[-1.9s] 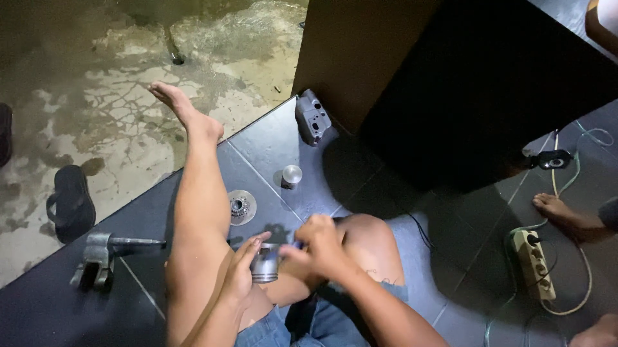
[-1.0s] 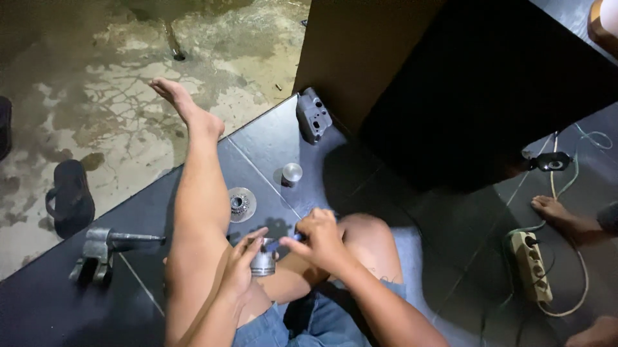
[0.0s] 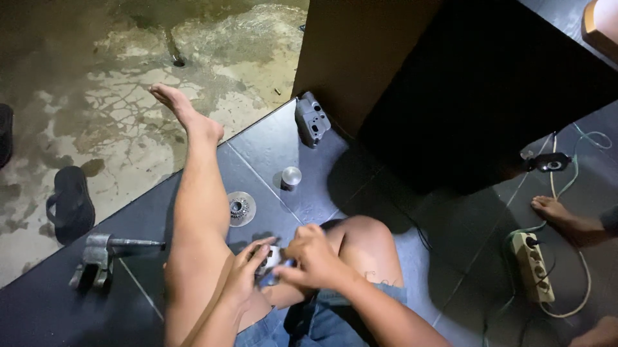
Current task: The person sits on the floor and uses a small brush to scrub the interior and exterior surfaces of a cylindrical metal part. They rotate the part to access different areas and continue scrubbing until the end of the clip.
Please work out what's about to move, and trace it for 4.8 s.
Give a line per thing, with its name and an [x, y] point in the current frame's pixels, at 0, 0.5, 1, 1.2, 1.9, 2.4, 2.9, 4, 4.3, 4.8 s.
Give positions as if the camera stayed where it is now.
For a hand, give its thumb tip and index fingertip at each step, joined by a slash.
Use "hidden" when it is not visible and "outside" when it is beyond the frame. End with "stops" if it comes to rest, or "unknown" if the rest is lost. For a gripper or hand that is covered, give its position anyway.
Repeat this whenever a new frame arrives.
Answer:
silver metal piston: [267, 261] [268, 260] [272, 266] [270, 243] [267, 261] [263, 256] stops
small blue-handled brush: [283, 268] [280, 273] [302, 254] [291, 245] [289, 248] [298, 242] [295, 252] [292, 257] [291, 258] [293, 247]
left hand: [265, 247]/[276, 241] [265, 247]/[275, 243] [267, 252]/[275, 243] [264, 240]/[273, 230] [255, 243]/[270, 236] [259, 242]/[262, 236] [262, 246]/[260, 231] [256, 245]/[255, 235] [260, 243]/[257, 228] [261, 246]/[258, 235]
right hand: [276, 276]/[293, 265] [275, 281]/[289, 269] [291, 260]/[310, 256] [279, 254]/[290, 243] [282, 255]/[300, 249] [291, 246]/[311, 245] [284, 259]/[299, 260] [276, 258]/[293, 262] [274, 258]/[288, 261] [286, 240]/[302, 250]

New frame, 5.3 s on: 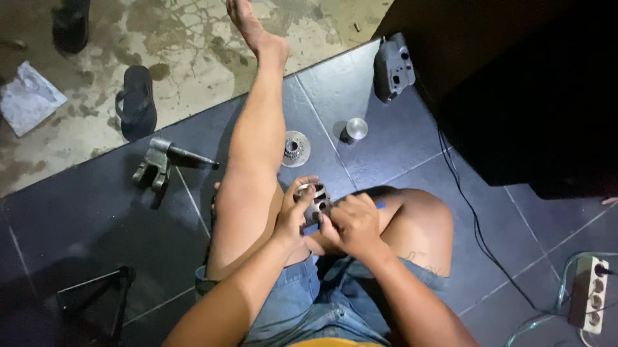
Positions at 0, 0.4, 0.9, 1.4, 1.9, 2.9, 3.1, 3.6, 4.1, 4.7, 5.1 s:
small blue-handled brush: [340, 218] [351, 200] [338, 220] [349, 201] [346, 202] [357, 205] [355, 206] [344, 216] [355, 208] [357, 208] [349, 217]
left hand: [312, 188]/[316, 180] [310, 190]/[315, 182] [313, 187]/[317, 184] [312, 189]/[315, 185] [312, 188]/[315, 180] [316, 193]/[315, 182] [317, 193]/[314, 179] [318, 193]/[310, 175] [318, 192]/[309, 176] [319, 193]/[310, 177] [324, 198]/[316, 175]
right hand: [322, 216]/[336, 222] [343, 199]/[353, 206] [324, 227]/[343, 215] [333, 207]/[356, 202] [332, 211]/[350, 202] [337, 211]/[359, 205] [334, 211]/[355, 203] [327, 223]/[352, 215] [332, 213]/[355, 206] [334, 212]/[356, 206] [331, 225]/[353, 214]

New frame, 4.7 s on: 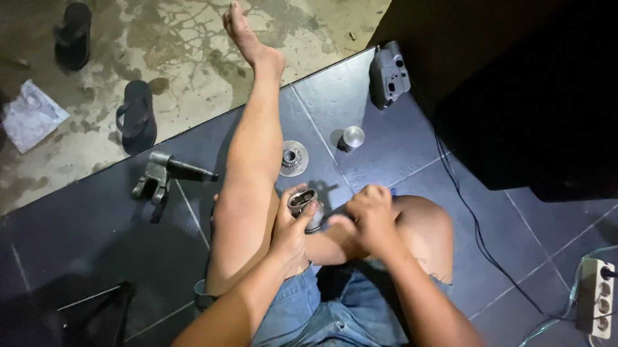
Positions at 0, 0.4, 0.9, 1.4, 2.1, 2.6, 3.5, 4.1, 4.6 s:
silver metal piston: [306, 209] [314, 206] [306, 211] [311, 205] [310, 185] stops
small blue-handled brush: [351, 218] [344, 227] [349, 220] [340, 223] [353, 191] [347, 195] [337, 196] [340, 195] [346, 186]
left hand: [315, 204]/[306, 188] [320, 209]/[312, 187] [319, 210]/[308, 191] [321, 208]/[309, 185] [318, 179]/[311, 163] [320, 181]/[311, 165] [321, 180]/[313, 165] [321, 179]/[313, 163] [315, 177]/[310, 164]
right hand: [329, 222]/[351, 216] [326, 235]/[348, 224] [330, 228]/[352, 222] [323, 232]/[343, 221] [340, 182]/[354, 192] [331, 186]/[346, 194] [322, 191]/[336, 197] [326, 186]/[339, 194] [338, 176]/[351, 190]

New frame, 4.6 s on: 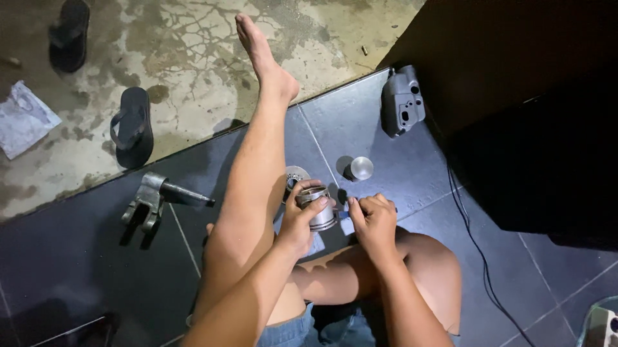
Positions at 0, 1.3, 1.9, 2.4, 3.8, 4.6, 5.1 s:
small blue-handled brush: [357, 212] [339, 220] [341, 218] [343, 217] [341, 221] [342, 218] [345, 216]
left hand: [325, 201]/[319, 185] [308, 190]/[307, 176] [306, 191]/[305, 176] [307, 191]/[306, 177] [314, 193]/[307, 178] stops
right hand: [349, 200]/[363, 216] [338, 221]/[339, 217] [337, 218]/[338, 216] [338, 218]/[341, 215] [338, 223]/[340, 217] [339, 220]/[343, 215] [342, 217]/[347, 216]

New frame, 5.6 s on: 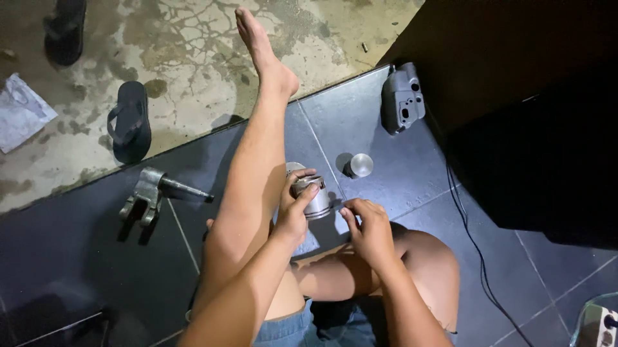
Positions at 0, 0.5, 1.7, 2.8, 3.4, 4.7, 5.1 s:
small blue-handled brush: [346, 209] [344, 210] [347, 209] [339, 217] [343, 213] [348, 206] [361, 206]
right hand: [341, 209]/[347, 208] [340, 213]/[346, 212] [342, 210]/[345, 209] [334, 219]/[339, 216] [340, 215]/[344, 212] [349, 211]/[353, 207] [361, 210]/[355, 200]

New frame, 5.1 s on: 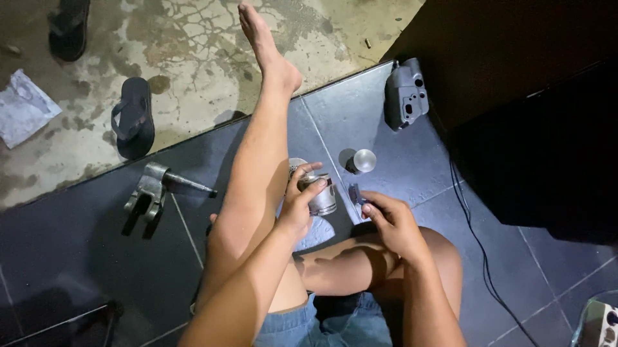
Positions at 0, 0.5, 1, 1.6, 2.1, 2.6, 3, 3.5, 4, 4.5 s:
silver metal piston: [318, 195] [307, 188] [313, 189] [312, 191] [310, 190] [307, 189] [308, 192] [308, 194] [306, 189] [306, 187]
small blue-handled brush: [363, 202] [342, 240] [349, 235] [347, 244] [341, 240] [337, 234] [338, 229] [341, 236] [326, 251] [328, 236]
left hand: [323, 184]/[320, 166] [318, 180]/[302, 162] [323, 185]/[313, 167] [323, 185]/[314, 170] [321, 186]/[312, 172] [317, 183]/[306, 173] [318, 184]/[306, 174] [318, 186]/[303, 170] [323, 185]/[294, 159] [323, 182]/[304, 167]
right hand: [363, 207]/[358, 197] [338, 215]/[337, 222] [345, 208]/[346, 215] [339, 217]/[344, 216] [335, 213]/[343, 214] [332, 208]/[341, 207] [334, 201]/[343, 204] [336, 211]/[346, 215] [325, 225]/[337, 230] [328, 208]/[338, 214]

